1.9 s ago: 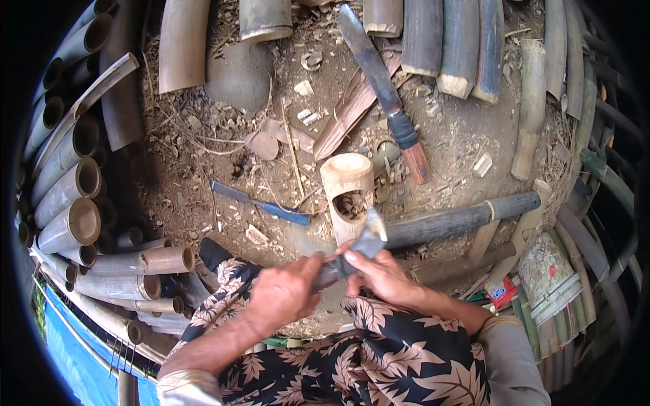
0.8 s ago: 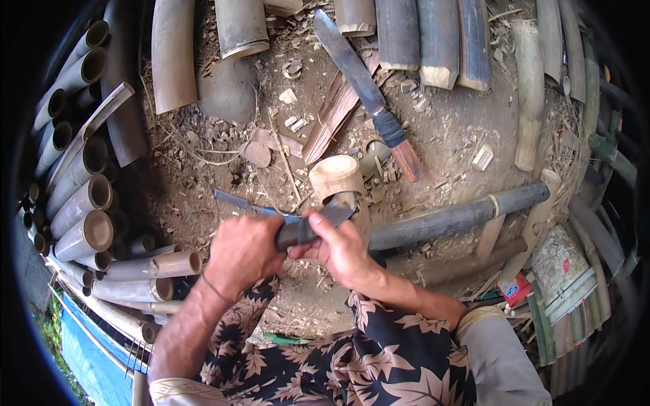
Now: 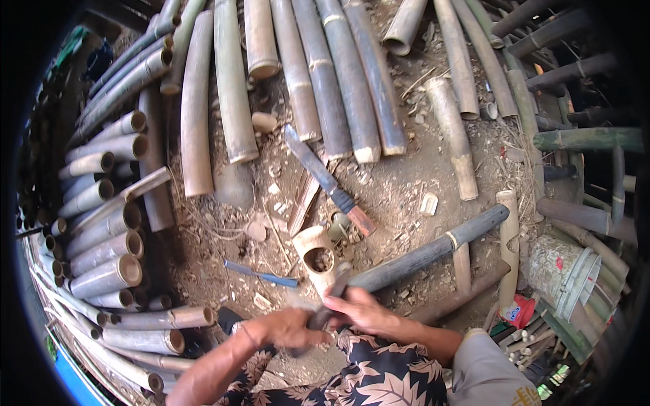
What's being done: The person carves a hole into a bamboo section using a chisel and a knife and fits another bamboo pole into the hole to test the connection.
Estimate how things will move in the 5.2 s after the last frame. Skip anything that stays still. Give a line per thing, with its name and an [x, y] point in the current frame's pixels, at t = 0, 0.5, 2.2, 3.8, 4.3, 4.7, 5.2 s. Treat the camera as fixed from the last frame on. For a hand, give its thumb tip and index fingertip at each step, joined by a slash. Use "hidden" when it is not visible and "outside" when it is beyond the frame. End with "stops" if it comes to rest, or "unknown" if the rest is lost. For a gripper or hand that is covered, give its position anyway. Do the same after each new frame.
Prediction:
curved knife with dark handle: [329, 302] [424, 205] [424, 205] [424, 205] [424, 205] [426, 201] [428, 197]
long dark bamboo pole with tapered end: [347, 71] [337, 16] [467, 241] hidden hidden hidden hidden
right hand: [327, 297]/[323, 299] [358, 156]/[386, 138] [376, 308]/[381, 269] unknown

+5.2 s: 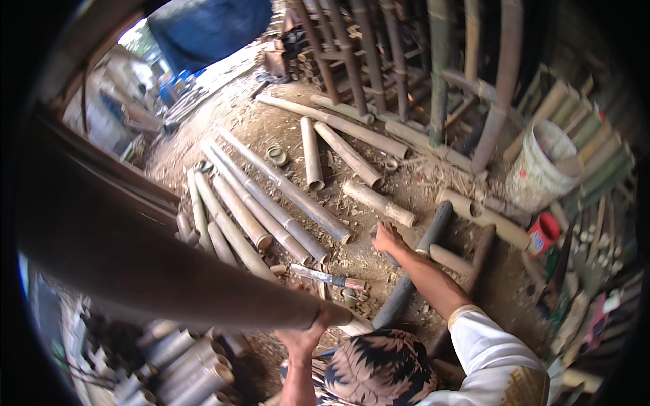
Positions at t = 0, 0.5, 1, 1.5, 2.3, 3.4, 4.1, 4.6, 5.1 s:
curved knife with dark handle: [384, 244] [385, 263] [369, 318] [383, 330] [387, 290] [382, 243] stops
long dark bamboo pole with tapered end: [173, 279] [269, 349] [274, 354] [267, 352] [272, 353] [279, 342] [297, 253] [331, 227] [289, 201]
left hand: [328, 310]/[294, 290] [317, 342]/[263, 306] [320, 350]/[270, 303] [324, 343]/[271, 298] [332, 345]/[272, 299] [318, 341]/[274, 303] [357, 282]/[354, 264] [362, 256]/[365, 262] [366, 312]/[366, 309]
right hand: [371, 238]/[379, 218] [381, 256]/[383, 245] [363, 304]/[360, 310] [382, 316]/[380, 322] [392, 289]/[378, 285] [316, 337]/[309, 305] [451, 353]/[461, 326] [447, 352]/[454, 327] [343, 254]/[344, 237]

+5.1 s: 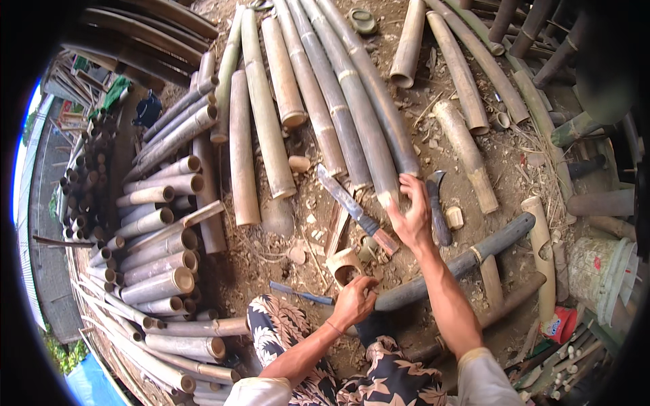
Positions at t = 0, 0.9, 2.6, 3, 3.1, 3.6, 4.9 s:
long dark bamboo pole with tapered end: [355, 96] [347, 130] stops
blue-handled chisel: [303, 294] [275, 290] [324, 287] [324, 284] [324, 283] [324, 280] hidden
pale bamboo mallet: [466, 155] [473, 165] [279, 290] [271, 298] [336, 300] [358, 281] [317, 301]
left hand: [372, 289]/[375, 283] [283, 282]/[277, 279] [336, 274]/[337, 263] [359, 276]/[349, 262] [362, 277]/[356, 261] [343, 267]/[349, 269] [339, 266]/[316, 248]
right hand: [389, 204]/[404, 181] [473, 209]/[467, 195] [312, 298]/[246, 308] [363, 331]/[296, 319] [390, 326]/[336, 296] [386, 345]/[386, 282] [351, 311]/[274, 314]

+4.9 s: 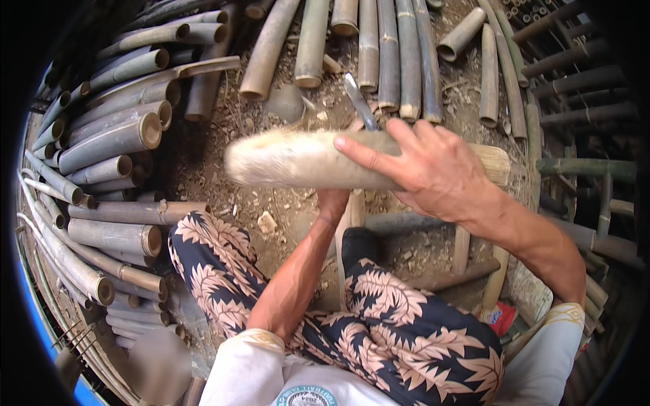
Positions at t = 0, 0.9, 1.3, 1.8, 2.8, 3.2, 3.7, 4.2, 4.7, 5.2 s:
blue-handled chisel: hidden [327, 183] [316, 183] [316, 171] [318, 183] [318, 188] [323, 195] [328, 194] hidden hidden
pale bamboo mallet: [361, 160] [411, 162] [454, 186] [428, 136] [343, 147] [378, 138] [401, 129] [397, 124] [338, 173] [333, 183]
left hand: [352, 157]/[328, 136] [348, 179]/[345, 184] [329, 172]/[318, 169] [318, 155]/[315, 158] [357, 163]/[350, 148] [328, 178]/[321, 175] [333, 196]/[331, 191] [339, 194]/[337, 190] [337, 191]/[330, 175] [353, 186]/[344, 163]
right hand: [396, 179]/[339, 139] [425, 236]/[451, 167] [455, 239]/[479, 186] [441, 220]/[470, 128] [404, 196]/[363, 132] [409, 208]/[420, 128] [423, 209]/[451, 123] [422, 212]/[446, 122] [405, 194]/[380, 148] [395, 202]/[363, 163]

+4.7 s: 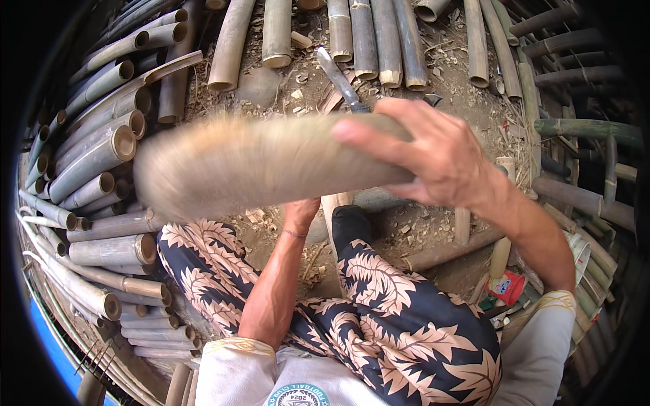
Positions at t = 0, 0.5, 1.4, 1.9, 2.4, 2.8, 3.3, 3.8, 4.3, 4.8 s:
blue-handled chisel: hidden hidden [297, 143] [309, 138] [321, 132] [331, 128] [374, 136] [351, 139] [360, 138] [369, 136]
pale bamboo mallet: [300, 157] [294, 168] [374, 83] [318, 144] [348, 130] [449, 155] [466, 182] [461, 138] [435, 122] [483, 163]
left hand: [318, 172]/[308, 156] [333, 164]/[322, 142] [301, 120]/[304, 133] [336, 139]/[323, 119] [335, 136]/[332, 132] [347, 134]/[338, 123] [377, 148]/[381, 126] [357, 149]/[359, 130] [344, 152]/[350, 132] [372, 149]/[373, 131]
right hand: [382, 170]/[337, 123] [372, 180]/[320, 143] [407, 185]/[435, 71] [392, 179]/[352, 117] [392, 193]/[397, 114] [445, 221]/[482, 161] [458, 228]/[483, 189] [444, 217]/[485, 161] [421, 213]/[467, 145] [472, 208]/[493, 165]

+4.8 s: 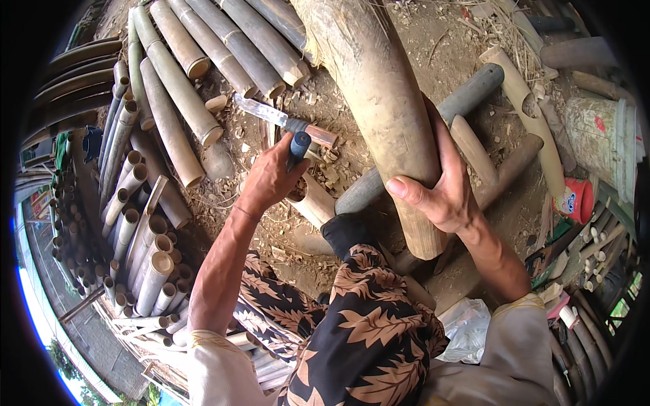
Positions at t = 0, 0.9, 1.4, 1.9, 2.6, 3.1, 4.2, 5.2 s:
blue-handled chisel: [297, 152] [287, 168] [282, 176] [279, 163] [273, 166] [266, 186] [270, 170] hidden
pale bamboo mallet: [386, 112] [276, 184] [289, 137] [367, 116] [306, 144] [254, 140] [293, 107] [266, 190]
left hand: [307, 161]/[298, 144] [274, 190]/[266, 167] [302, 182]/[295, 166] [296, 165]/[282, 157] [288, 164]/[275, 156] [284, 179]/[274, 173] [280, 162]/[267, 153] [277, 199]/[272, 183]
right hand: [391, 189]/[419, 93] [321, 230]/[292, 153] [330, 211]/[327, 112] [382, 177]/[401, 89] [331, 189]/[330, 100] [305, 198]/[285, 106] [316, 191]/[327, 77] [319, 227]/[275, 160]

